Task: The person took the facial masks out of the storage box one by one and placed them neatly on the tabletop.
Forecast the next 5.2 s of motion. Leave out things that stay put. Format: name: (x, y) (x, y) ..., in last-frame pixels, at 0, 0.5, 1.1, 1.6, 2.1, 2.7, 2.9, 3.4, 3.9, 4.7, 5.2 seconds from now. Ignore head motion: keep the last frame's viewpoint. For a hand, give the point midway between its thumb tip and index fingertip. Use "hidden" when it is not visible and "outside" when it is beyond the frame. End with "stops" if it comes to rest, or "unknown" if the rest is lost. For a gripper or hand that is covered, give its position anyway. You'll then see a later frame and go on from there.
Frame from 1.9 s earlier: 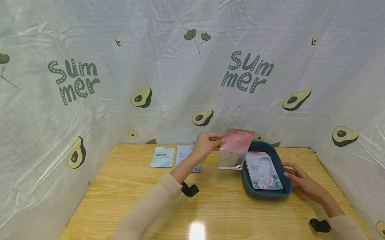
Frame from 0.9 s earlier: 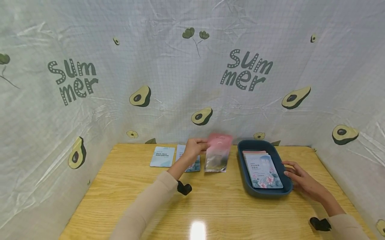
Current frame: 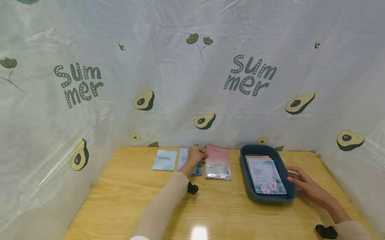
left hand: (206, 154) (205, 155) (205, 147) (234, 148) (264, 158) (262, 161) (256, 163) (258, 165) (262, 161) (259, 168) (259, 165)

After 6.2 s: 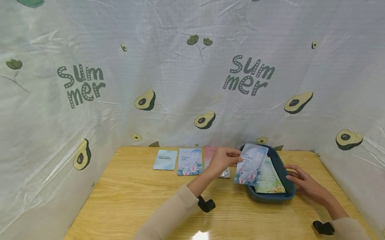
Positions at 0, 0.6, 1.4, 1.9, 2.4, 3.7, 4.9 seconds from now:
blue lotus-print face mask packet: (251, 165) (234, 163) (194, 167) (166, 180) (155, 189) (154, 189) (153, 193)
left hand: (240, 156) (221, 153) (180, 158) (153, 171) (143, 182) (142, 183) (146, 170)

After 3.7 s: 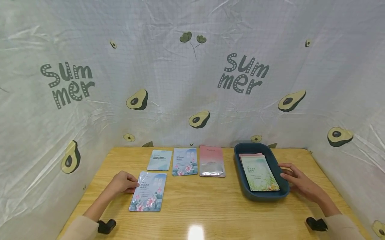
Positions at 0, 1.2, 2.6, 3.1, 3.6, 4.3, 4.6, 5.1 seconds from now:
blue lotus-print face mask packet: (149, 191) (150, 201) stops
left hand: (136, 185) (140, 171) unknown

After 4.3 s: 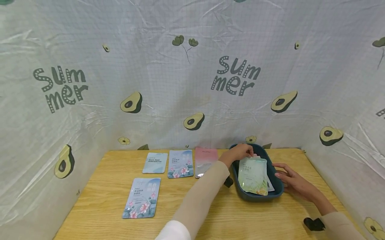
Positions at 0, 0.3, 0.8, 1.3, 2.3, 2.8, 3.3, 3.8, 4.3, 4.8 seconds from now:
green floral face mask packet: (253, 176) (253, 174) (258, 171) (257, 170) (237, 159) (213, 159) (203, 164) (194, 168) (187, 184) (181, 196)
left hand: (249, 157) (249, 155) (253, 156) (249, 160) (224, 154) (200, 153) (189, 157) (179, 161) (172, 176) (165, 188)

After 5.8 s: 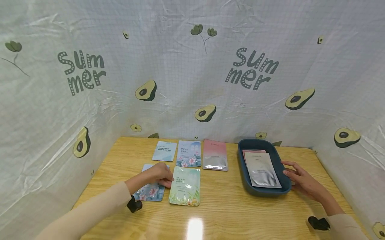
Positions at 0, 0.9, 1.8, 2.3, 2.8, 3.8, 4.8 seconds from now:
beige and silver face mask packet: (262, 170) (262, 170) (262, 170) (262, 170) (264, 171) (265, 175) (269, 170)
left hand: (172, 179) (171, 182) (228, 159) (265, 156) (255, 158) (258, 163) (260, 160)

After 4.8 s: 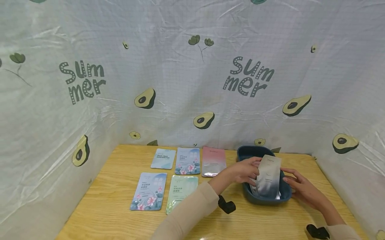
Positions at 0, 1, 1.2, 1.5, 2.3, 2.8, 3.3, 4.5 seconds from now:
beige and silver face mask packet: (268, 177) (267, 174) (265, 170) (257, 159) (226, 149) (220, 162) (216, 177) (215, 201)
left hand: (259, 167) (259, 166) (255, 162) (246, 155) (213, 146) (206, 157) (202, 170) (199, 197)

